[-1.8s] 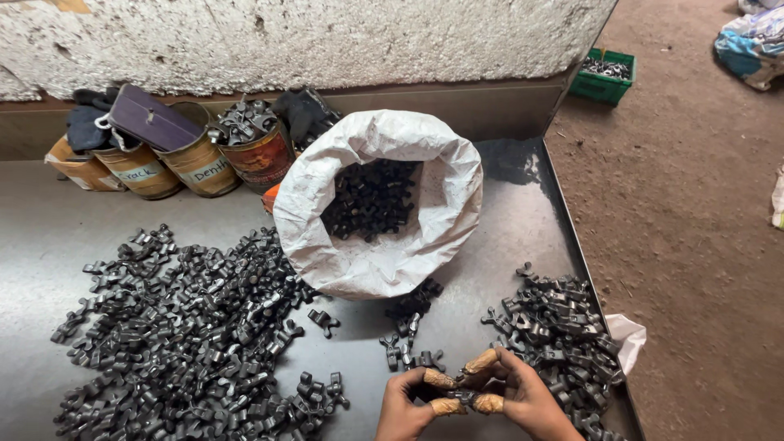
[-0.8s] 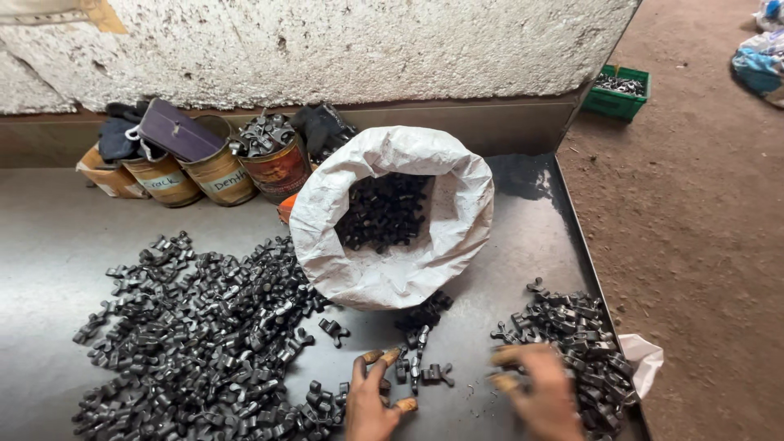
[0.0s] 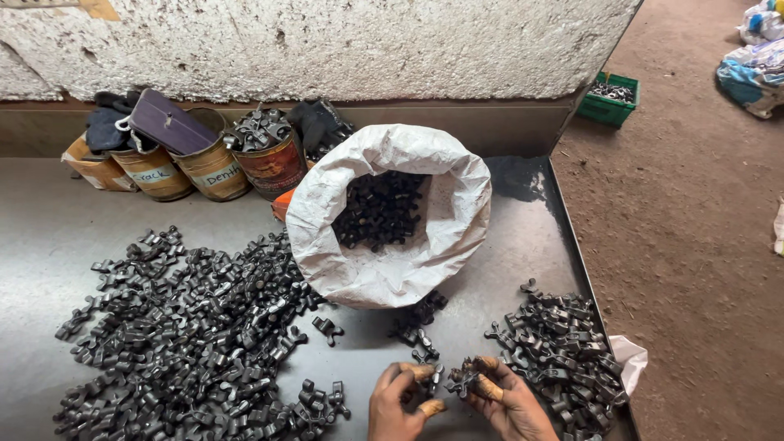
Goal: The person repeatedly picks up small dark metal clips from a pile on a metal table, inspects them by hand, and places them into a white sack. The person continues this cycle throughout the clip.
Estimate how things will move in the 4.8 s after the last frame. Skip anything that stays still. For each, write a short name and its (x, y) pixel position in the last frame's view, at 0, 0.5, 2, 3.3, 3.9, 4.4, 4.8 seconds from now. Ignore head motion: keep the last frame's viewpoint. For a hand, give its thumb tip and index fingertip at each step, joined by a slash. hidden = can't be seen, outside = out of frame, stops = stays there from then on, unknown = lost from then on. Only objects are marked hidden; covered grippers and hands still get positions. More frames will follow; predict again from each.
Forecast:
handful of dark metal clips: (463, 380) (449, 398) (448, 397) hidden hidden hidden hidden
small dark metal clip: hidden hidden hidden (454, 396) (392, 277) hidden hidden
small dark metal clip: hidden hidden hidden (431, 383) (431, 383) (439, 388) (451, 393)
left hand: (443, 409)/(429, 371) (445, 404)/(437, 390) (443, 408)/(433, 394) (432, 404)/(423, 368) (397, 332)/(391, 314) (423, 392)/(422, 364) (445, 403)/(440, 387)
right hand: (483, 377)/(480, 360) (463, 403)/(457, 387) (468, 405)/(461, 389) (474, 403)/(467, 384) (448, 403)/(456, 374) (450, 399)/(452, 372) (471, 405)/(464, 384)

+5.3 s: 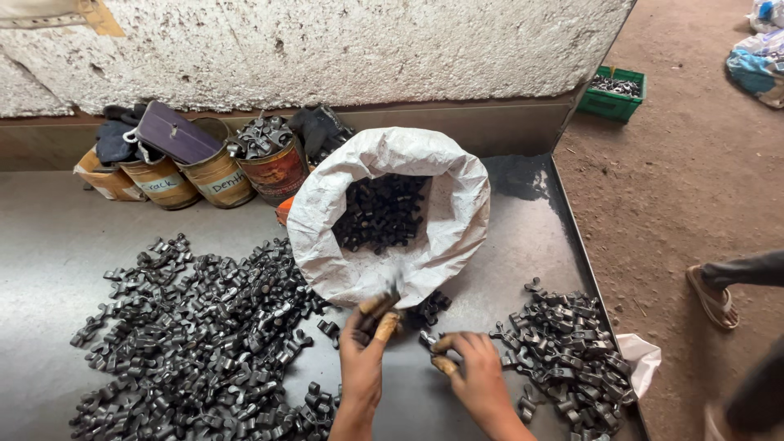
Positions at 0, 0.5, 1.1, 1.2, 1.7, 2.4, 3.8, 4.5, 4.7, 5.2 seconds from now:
small dark metal clip: (430, 342) (446, 357) (472, 392) (466, 390) (464, 392) hidden hidden hidden hidden hidden
handful of dark metal clips: (410, 318) (407, 319) (434, 360) (431, 356) (431, 356) (416, 354) (435, 360) (474, 385) (475, 396) (467, 400)
left hand: (400, 330)/(394, 313) (427, 326)/(423, 311) (435, 380)/(432, 358) (440, 389)/(435, 369) (440, 391)/(444, 384) (398, 328)/(398, 313) (404, 332)/(396, 319) (434, 387)/(428, 353) (434, 388)/(431, 360) (454, 391)/(444, 375)
right hand: (439, 367)/(441, 348) (444, 371)/(444, 353) (493, 397)/(489, 373) (487, 393)/(480, 371) (477, 395)/(471, 381) (423, 377)/(424, 356) (456, 390)/(454, 352) (485, 408)/(479, 374) (493, 406)/(482, 379) (481, 404)/(473, 384)

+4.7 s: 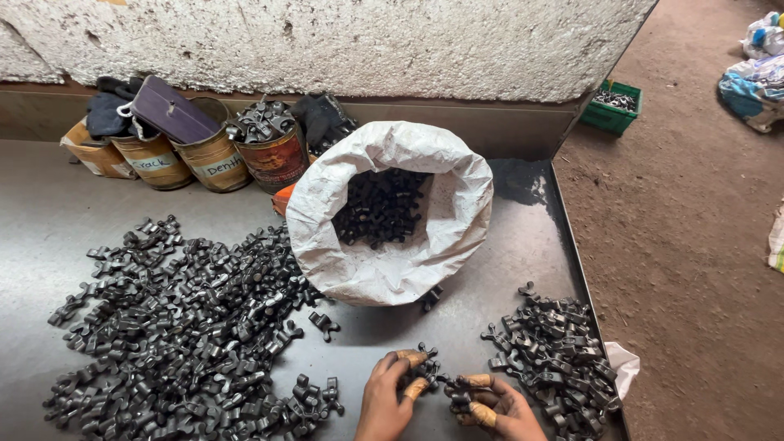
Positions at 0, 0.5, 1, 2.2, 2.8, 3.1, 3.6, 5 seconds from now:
small dark metal clip: (426, 372) (421, 373) (417, 374) (452, 389) (442, 390) (372, 225) hidden hidden
small dark metal clip: (428, 353) (428, 353) (428, 353) (428, 353) (428, 353) (426, 359) (439, 375) hidden
small dark metal clip: (431, 299) (431, 299) (431, 299) (431, 299) (431, 299) (431, 299) (433, 297) (433, 359)
left hand: (420, 386)/(419, 358) (440, 390)/(431, 373) (392, 329)/(388, 310) (432, 392)/(440, 384) (427, 376)/(424, 355) (392, 322)/(386, 300) (435, 314)/(439, 295) (399, 323)/(395, 302)
right hand: (476, 406)/(467, 379) (465, 403)/(458, 383) (430, 393)/(415, 381) (473, 382)/(464, 368) (459, 382)/(449, 376) (419, 377)/(435, 351) (442, 390)/(454, 365) (449, 373)/(438, 345)

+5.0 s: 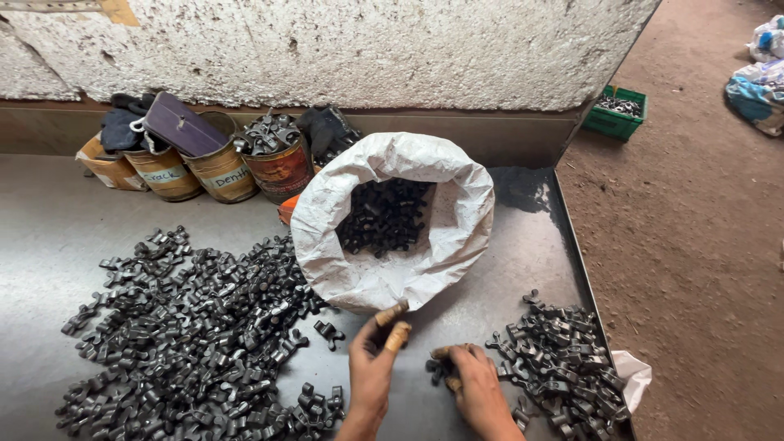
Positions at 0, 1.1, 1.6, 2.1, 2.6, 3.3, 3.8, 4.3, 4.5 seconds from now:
small dark metal clip: (439, 367) (459, 400) (419, 285) hidden hidden hidden hidden hidden hidden
heap of dark metal clips: (252, 404) (252, 404) (276, 404) (215, 407) (268, 399) (385, 391) (381, 386) (394, 360) (391, 360)
left hand: (404, 331)/(400, 310) (447, 401)/(437, 386) (311, 408)/(275, 377) outside/(158, 393) (283, 429)/(241, 386) outside/(210, 431) outside/(343, 395) (400, 412)/(366, 362) (394, 411)/(359, 361)
right hand: (455, 382)/(443, 354) (473, 399)/(459, 393) (413, 297)/(415, 273) (259, 434)/(211, 389) (313, 420)/(276, 379) outside/(423, 407) outside/(416, 412) (462, 390)/(448, 355) (440, 372)/(441, 337)

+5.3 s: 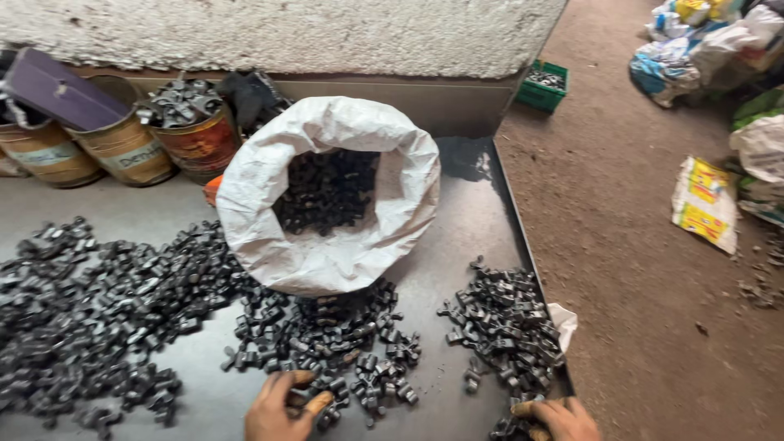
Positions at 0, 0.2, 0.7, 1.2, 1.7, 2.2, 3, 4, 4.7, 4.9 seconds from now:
handful of dark metal clips: hidden (390, 378) (393, 375) (404, 368) (412, 363) (416, 379) (410, 389) (414, 379) (354, 335) hidden
left hand: (332, 394)/(311, 374) (363, 383)/(348, 363) (391, 410)/(379, 354) (382, 389)/(370, 344) (407, 393)/(387, 361) (411, 398)/(395, 377) (395, 408)/(393, 388) (401, 405)/(393, 381) (373, 339)/(359, 312) (393, 372)/(375, 340)
right hand: (529, 433)/(513, 404) (442, 383)/(436, 353) (423, 372)/(405, 349) (422, 377)/(420, 344) (425, 380)/(425, 348) (427, 384)/(424, 351) (428, 397)/(421, 361) (437, 367)/(425, 360) (430, 365)/(435, 337) (441, 367)/(444, 346)

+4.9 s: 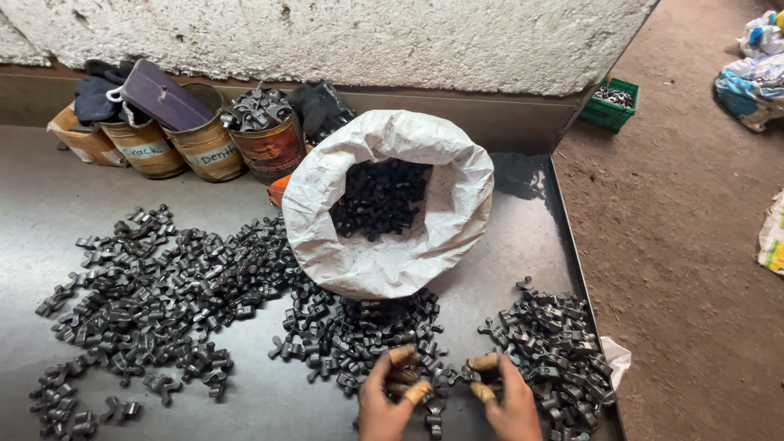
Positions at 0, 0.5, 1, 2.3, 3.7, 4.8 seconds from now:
small dark metal clip: (469, 374) (457, 408) (397, 262) hidden hidden hidden
handful of dark metal clips: hidden hidden (443, 383) (445, 405) (446, 405) (390, 348)
left hand: (427, 384)/(411, 349) (447, 417)/(434, 385) (396, 339)/(387, 312) (431, 404)/(433, 393) (434, 406)/(429, 397) (409, 360)/(400, 332)
right hand: (476, 386)/(481, 365) (472, 415)/(468, 392) (439, 393)/(445, 372) (461, 406)/(453, 390) (468, 399)/(461, 382) (443, 420)/(450, 390)

